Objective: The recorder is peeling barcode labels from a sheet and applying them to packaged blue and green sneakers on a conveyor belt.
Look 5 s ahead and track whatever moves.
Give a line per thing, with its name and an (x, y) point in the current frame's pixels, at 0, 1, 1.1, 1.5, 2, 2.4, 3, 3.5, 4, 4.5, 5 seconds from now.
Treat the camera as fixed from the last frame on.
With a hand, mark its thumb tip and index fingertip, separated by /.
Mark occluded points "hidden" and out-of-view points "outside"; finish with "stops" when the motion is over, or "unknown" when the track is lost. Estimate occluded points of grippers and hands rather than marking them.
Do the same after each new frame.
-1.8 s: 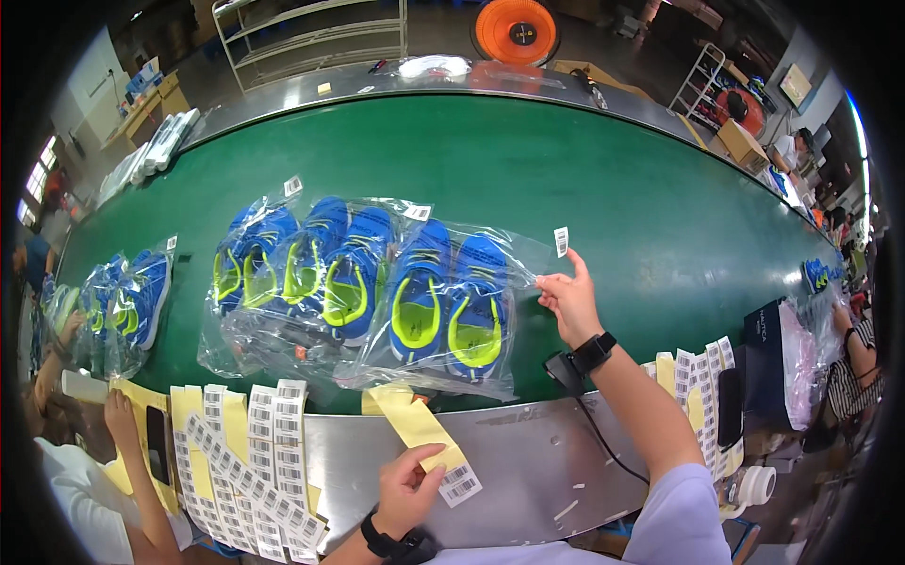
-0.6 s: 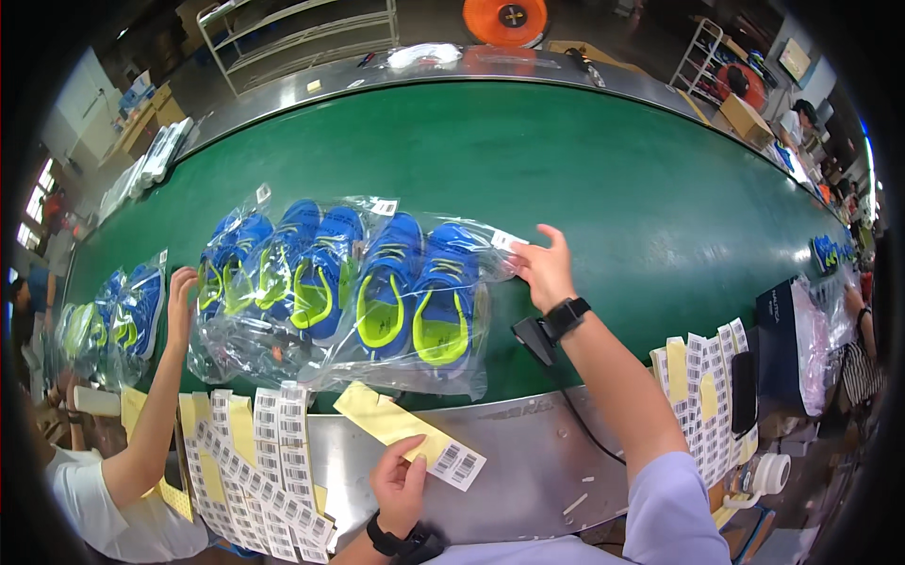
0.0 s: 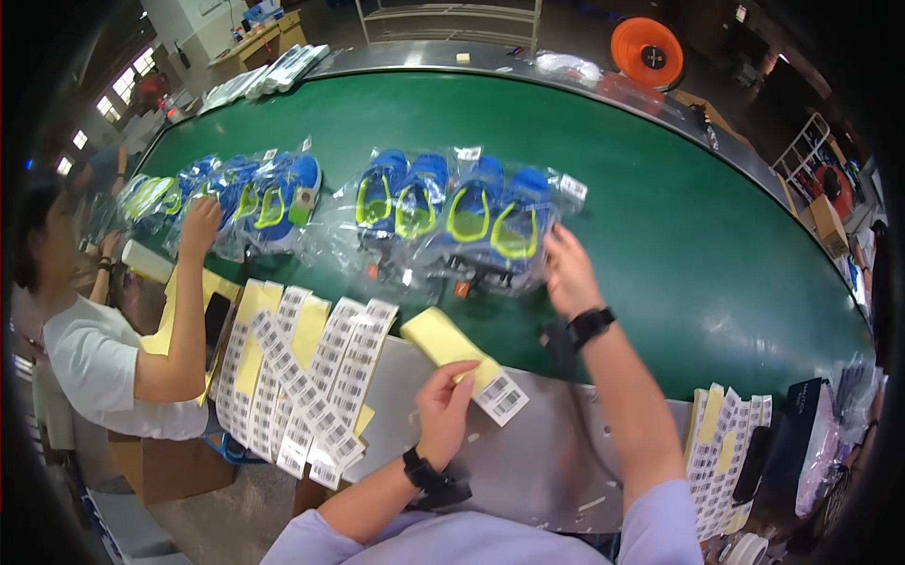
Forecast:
bagged pair of blue and green sneakers: (498, 226) (448, 206) stops
mostly peeled yellow label strip: (460, 360) (507, 358) (497, 357) (491, 357) (490, 352) (490, 356) (492, 352) (481, 347) (483, 344) (499, 352) (486, 355)
left hand: (469, 378)/(474, 363) (503, 410)/(506, 387) (506, 414)/(508, 392) (515, 414)/(514, 404) (520, 416)/(519, 404) (522, 420)/(522, 406) (519, 416)/(523, 400) (521, 412)/(524, 398) (524, 413)/(527, 395) (478, 406)/(482, 389) (375, 334)/(358, 317)
right hand: (548, 233)/(543, 220) (527, 417)/(528, 427) (522, 418)/(525, 426) (539, 404)/(536, 401) (540, 405)/(538, 405) (540, 409)/(540, 406) (539, 408)/(537, 404) (540, 409)/(538, 407) (545, 406)/(542, 404) (563, 387)/(562, 387) (555, 391)/(553, 391)

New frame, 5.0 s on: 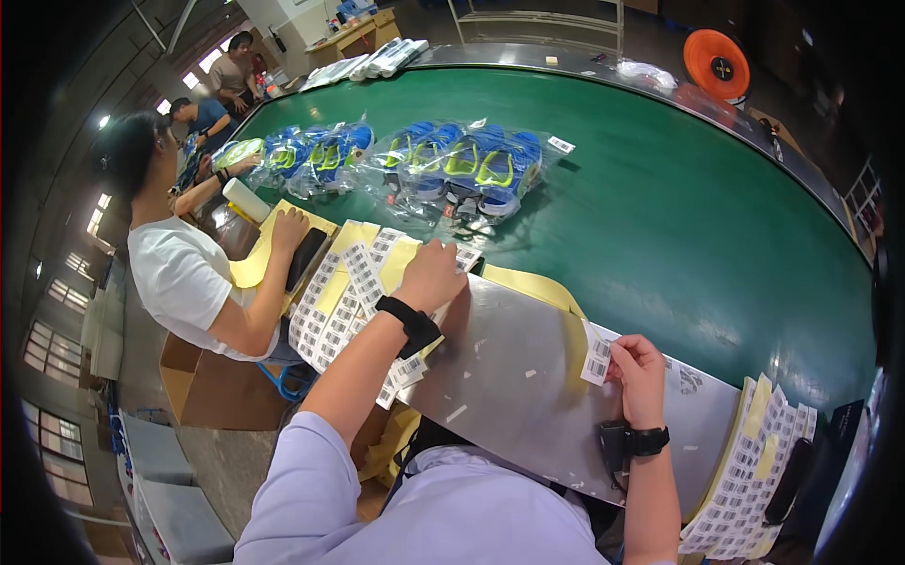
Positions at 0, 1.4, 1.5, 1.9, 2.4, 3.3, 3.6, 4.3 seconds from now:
mostly peeled yellow label strip: (559, 301) (564, 318) (557, 310) (554, 305) (556, 304) (556, 306) (555, 295) (610, 150)
full barcode label strip: (368, 285) hidden hidden hidden hidden hidden hidden (378, 314)
left hand: (461, 274)/(448, 259) (507, 302)/(504, 285) (446, 353)/(451, 342) (427, 187)/(433, 177) (429, 151)/(427, 143) (470, 342)/(463, 326) (413, 402)/(404, 383) (387, 401)/(388, 394)
right hand: (616, 346)/(614, 347) (585, 337)/(582, 343) (581, 336)/(580, 343) (581, 337)/(578, 342) (589, 336)/(584, 340) (589, 340)/(584, 345) (594, 336)/(592, 337) (568, 209)/(589, 155)

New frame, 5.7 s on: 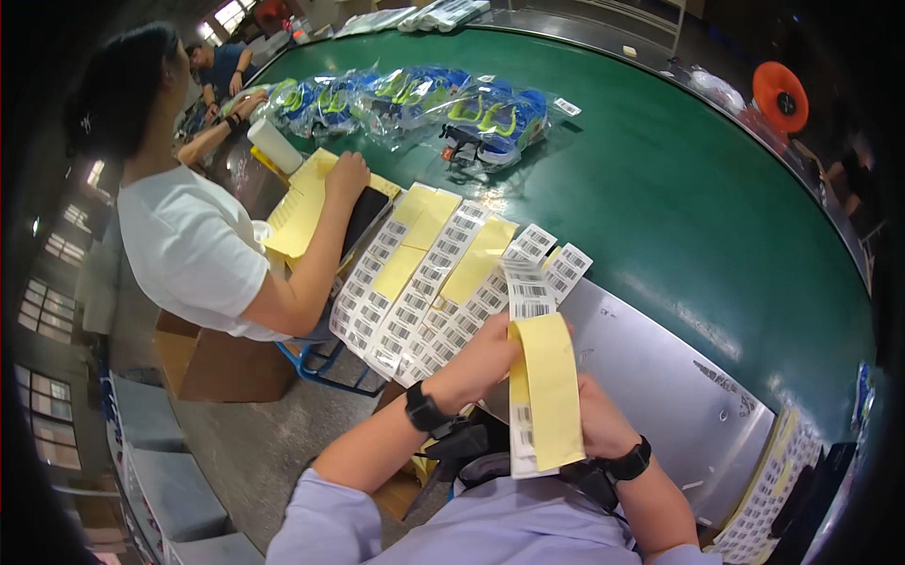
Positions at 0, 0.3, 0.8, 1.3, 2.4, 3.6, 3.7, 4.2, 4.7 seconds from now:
mostly peeled yellow label strip: (549, 388) (570, 327) (599, 347) (603, 363) (601, 375) (663, 390) (665, 390) (698, 401) (746, 421)
rubber-banded barcode label strips: (470, 314) (470, 314) hidden hidden hidden (495, 293) (494, 292) (578, 329) (650, 379)
left hand: (550, 332)/(559, 318) (588, 280)/(596, 271) (618, 252)/(607, 196) (620, 250)/(627, 219) (623, 224)/(642, 244) (506, 284)/(487, 272) (505, 282)/(488, 272) (573, 324)/(589, 291) (667, 383)/(680, 366)
right hand: (540, 396)/(523, 393) (572, 414)/(558, 382) (591, 437)/(561, 412) (590, 426)/(561, 413) (570, 440)/(553, 441) (629, 430)/(627, 406) (629, 430)/(627, 406) (672, 419)/(673, 399) (727, 418)/(729, 413)

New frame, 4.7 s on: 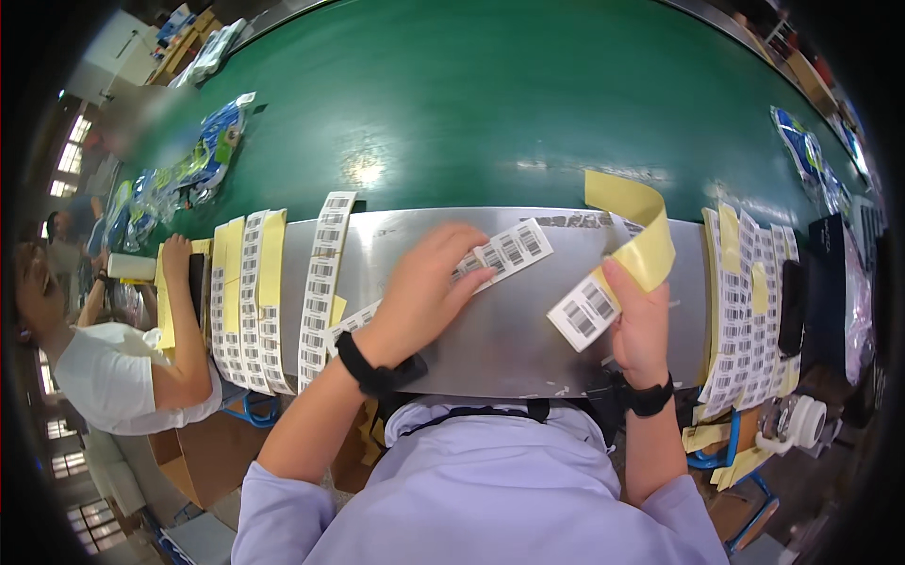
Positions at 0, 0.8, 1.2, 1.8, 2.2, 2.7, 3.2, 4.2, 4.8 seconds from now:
mostly peeled yellow label strip: (643, 254) (590, 277) (564, 230) (553, 228) (551, 218) (536, 226) (522, 221) (512, 217) (507, 218)
rubber-banded barcode label strips: (460, 273) (427, 287) (476, 284) (459, 290) (456, 293) (454, 299) (431, 306) (448, 304) (455, 302)
left hand: (484, 266)/(493, 237) (487, 296)/(492, 296) (479, 277)/(482, 267) (474, 263)/(467, 262) (477, 268)/(472, 268) (473, 264)/(467, 264) (449, 242)/(449, 239) (451, 289)/(453, 283) (455, 293)/(457, 288)
right hand: (611, 263)/(613, 256) (536, 289)/(534, 284) (518, 240)/(522, 237) (513, 254)/(518, 250) (511, 257)/(518, 255) (492, 280)/(499, 277) (467, 274)/(476, 280) (480, 282)/(480, 274) (481, 283)/(479, 275)

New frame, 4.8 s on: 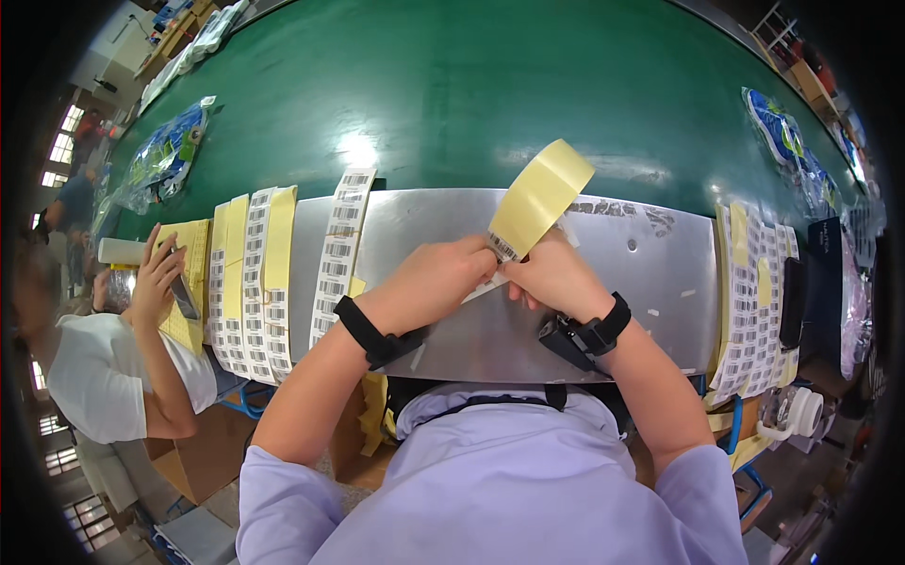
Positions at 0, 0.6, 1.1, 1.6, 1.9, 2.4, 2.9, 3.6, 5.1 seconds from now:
mostly peeled yellow label strip: (537, 202) (532, 180) (538, 209) (527, 204) (528, 185) (520, 209) (498, 246) (486, 260) (490, 271)
rubber-banded barcode label strips: (484, 285) (473, 288) (445, 319) (476, 277) (466, 286) (446, 325) hidden hidden hidden
left hand: (482, 276)/(484, 271) (486, 250)/(483, 249) (457, 257)/(461, 285) (471, 254)/(472, 271) (465, 250)/(470, 262) (455, 285)/(450, 299) (413, 338)/(408, 352) (410, 351)/(403, 366) (411, 348)/(402, 365)
right hand: (510, 266)/(506, 259) (495, 267)/(492, 274) (501, 271)/(493, 278) (504, 273)/(497, 268) (535, 230)/(517, 225) (528, 210)/(512, 210) (546, 198)/(531, 196) (559, 198)/(539, 189) (541, 244)/(543, 243)

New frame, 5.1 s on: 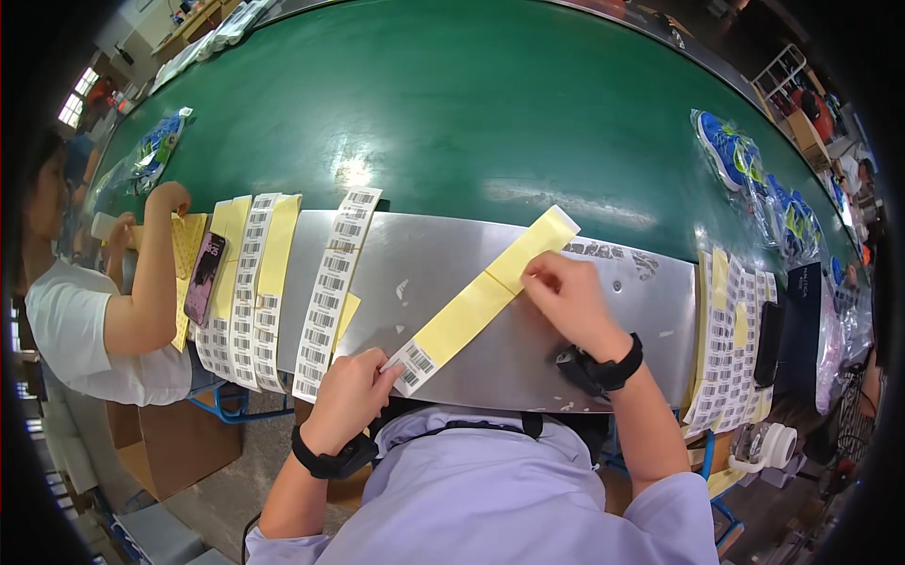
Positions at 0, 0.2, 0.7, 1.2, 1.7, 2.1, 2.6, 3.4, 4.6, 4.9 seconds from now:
mostly peeled yellow label strip: (484, 299) (484, 296) (489, 283) (345, 265) (295, 302) (297, 293) stops
half-peeled yellow barcode strip bundle: (223, 287) (223, 287) (223, 287) (223, 287) (223, 287) (225, 298) (211, 290) (230, 232) (429, 255) (423, 264)
left hand: (398, 367)/(386, 383) (392, 362)/(382, 371) (451, 347)/(437, 324) (305, 360)/(312, 358) (292, 369)/(289, 371) (231, 372)/(242, 369) (214, 360)/(222, 355) (220, 243)/(238, 227) (470, 297)/(465, 261) (464, 306)/(464, 271)
right hand: (531, 278)/(533, 278) (582, 225)/(587, 213) (563, 195)/(557, 173) (425, 130)/(418, 122) (363, 251)/(350, 240) (409, 277)/(397, 273) (446, 294)/(438, 293) (440, 295)/(432, 298) (475, 362)/(482, 310) (488, 366)/(481, 319)

